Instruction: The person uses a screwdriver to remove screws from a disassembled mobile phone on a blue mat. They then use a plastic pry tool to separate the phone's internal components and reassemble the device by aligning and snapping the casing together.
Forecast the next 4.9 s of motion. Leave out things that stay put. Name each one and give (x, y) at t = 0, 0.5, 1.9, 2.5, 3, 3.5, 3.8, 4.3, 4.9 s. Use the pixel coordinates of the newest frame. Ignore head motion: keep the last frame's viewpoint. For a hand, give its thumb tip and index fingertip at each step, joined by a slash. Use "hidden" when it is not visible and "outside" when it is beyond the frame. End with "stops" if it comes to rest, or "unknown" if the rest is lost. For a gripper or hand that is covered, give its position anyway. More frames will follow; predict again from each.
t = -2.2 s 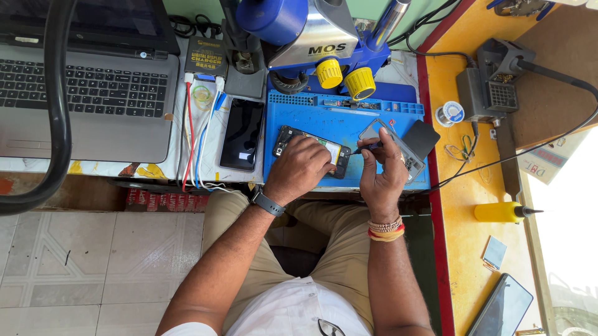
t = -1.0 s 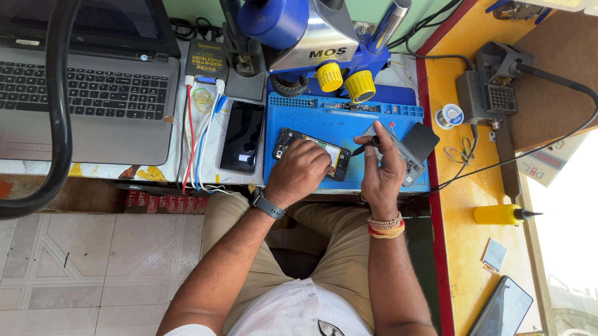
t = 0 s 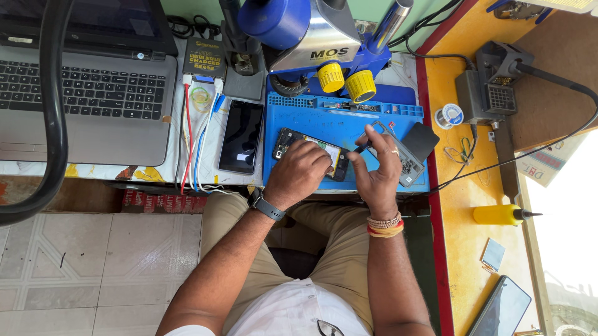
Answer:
right hand: (357, 151)/(369, 127) (358, 153)/(375, 123) (361, 154)/(392, 127) (368, 147)/(395, 123) (365, 145)/(387, 122) (359, 143)/(374, 124) (357, 144)/(364, 125) (373, 136)/(376, 115) (366, 141)/(376, 115)

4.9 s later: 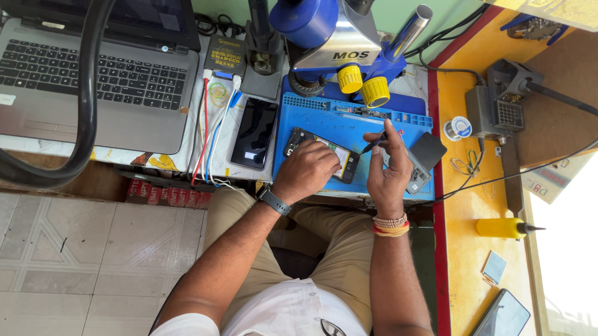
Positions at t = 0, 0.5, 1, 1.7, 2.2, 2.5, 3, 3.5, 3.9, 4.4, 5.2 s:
small black precision screwdriver: (373, 145) (377, 145) (373, 146) (378, 151) (359, 156) (355, 155) (363, 156) (417, 164) (417, 166) (402, 160) (344, 120)
left hand: (339, 168)/(334, 167) (340, 167)/(335, 166) (339, 167)/(334, 166) (340, 165)/(335, 163) (341, 167)/(335, 165) (341, 165)/(337, 164) (339, 165)/(335, 164) (377, 170)/(370, 166) (407, 155)/(411, 156) (376, 182)/(371, 178) (294, 267)/(285, 261)
right hand: (374, 146)/(385, 122) (371, 147)/(389, 123) (365, 152)/(385, 126) (375, 157)/(381, 130) (364, 161)/(356, 125) (359, 156)/(353, 132) (363, 158)/(367, 139) (413, 167)/(423, 145) (412, 168)/(412, 158) (399, 168)/(404, 150) (322, 167)/(330, 135)

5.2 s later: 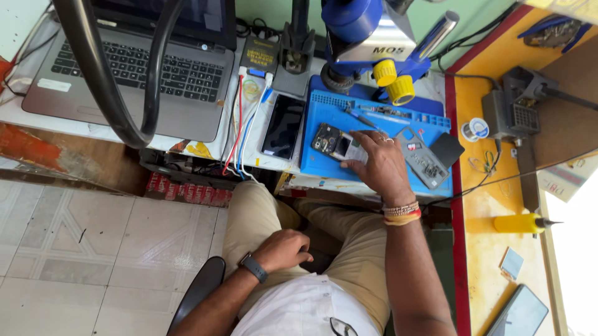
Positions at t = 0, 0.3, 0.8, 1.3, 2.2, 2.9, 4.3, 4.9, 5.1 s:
disassembled black smartphone: (349, 147) (349, 147) (373, 154) (370, 149) (355, 142) (355, 138) (353, 140) (356, 143) (356, 143)
left hand: (311, 259)/(302, 253) (314, 253)/(307, 246) (336, 202)/(340, 188) (346, 158)/(339, 155) (358, 128)/(348, 121) (374, 138)/(365, 111) (375, 143)/(361, 106) (378, 150)/(366, 106) (379, 151)/(366, 107)
right hand: (343, 161)/(353, 132) (344, 164)/(357, 124) (389, 168)/(372, 139) (383, 159)/(385, 139) (354, 170)/(369, 160) (367, 172)/(362, 169) (364, 168)/(362, 165) (364, 170)/(361, 170) (364, 169)/(361, 170)

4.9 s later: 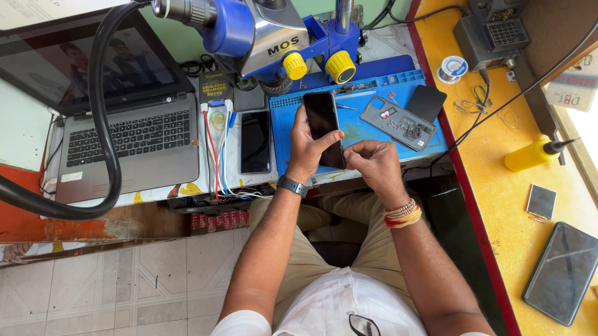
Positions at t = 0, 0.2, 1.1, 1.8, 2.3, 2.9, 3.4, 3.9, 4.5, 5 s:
disassembled black smartphone: (324, 131) (325, 131) (330, 116) (333, 114) (339, 117) (339, 117) (342, 121) (334, 117) stops
left hand: (344, 131)/(321, 92) (345, 132)/(322, 93) (346, 110)/(324, 73) (344, 118)/(328, 75) (354, 131)/(333, 79) (353, 132)/(333, 80) (356, 141)/(343, 89) (351, 133)/(332, 84) (354, 134)/(335, 84) (354, 136)/(339, 88)
right hand: (346, 153)/(345, 153) (346, 152)/(345, 154) (346, 127)/(342, 124) (351, 121)/(349, 120) (359, 118)/(356, 118) (364, 114)/(364, 108) (368, 112)/(367, 100) (355, 122)/(356, 114) (360, 118)/(359, 115) (363, 116)/(362, 103)

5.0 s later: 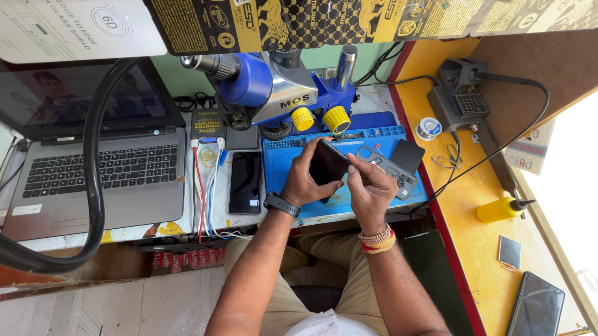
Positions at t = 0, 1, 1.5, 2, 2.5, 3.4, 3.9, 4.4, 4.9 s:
disassembled black smartphone: (328, 166) (334, 178) (334, 189) (334, 187) (332, 187) (329, 188) (330, 188) (329, 186) (305, 167)
left hand: (343, 184)/(330, 138) (335, 195)/(345, 154) (334, 199)/(348, 165) (327, 196)/(346, 165) (325, 198)/(345, 168) (320, 198)/(333, 171) (320, 197)/(334, 172) (321, 194)/(329, 170) (323, 170)/(297, 147)
right hand: (352, 166)/(352, 154) (359, 193)/(356, 186) (360, 204)/(357, 197) (357, 195)/(355, 186) (353, 197)/(353, 191) (350, 196)/(349, 191) (351, 197)/(349, 189) (355, 191)/(350, 185) (323, 198)/(328, 178)

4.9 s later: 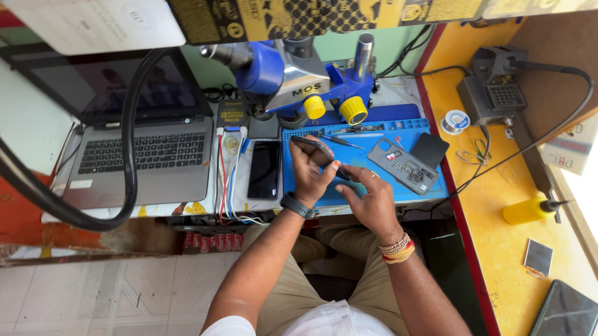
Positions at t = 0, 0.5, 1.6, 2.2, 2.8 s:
disassembled black smartphone: (322, 157) (336, 172) (344, 172) (349, 168) (339, 166)
left hand: (339, 160)/(316, 136) (312, 161)/(315, 155) (332, 173)/(334, 171) (347, 167)/(349, 165) (343, 165)/(343, 164)
right hand: (339, 188)/(346, 169) (363, 177)/(364, 172) (364, 173)/(368, 166) (369, 164)/(374, 154) (354, 163)/(358, 155)

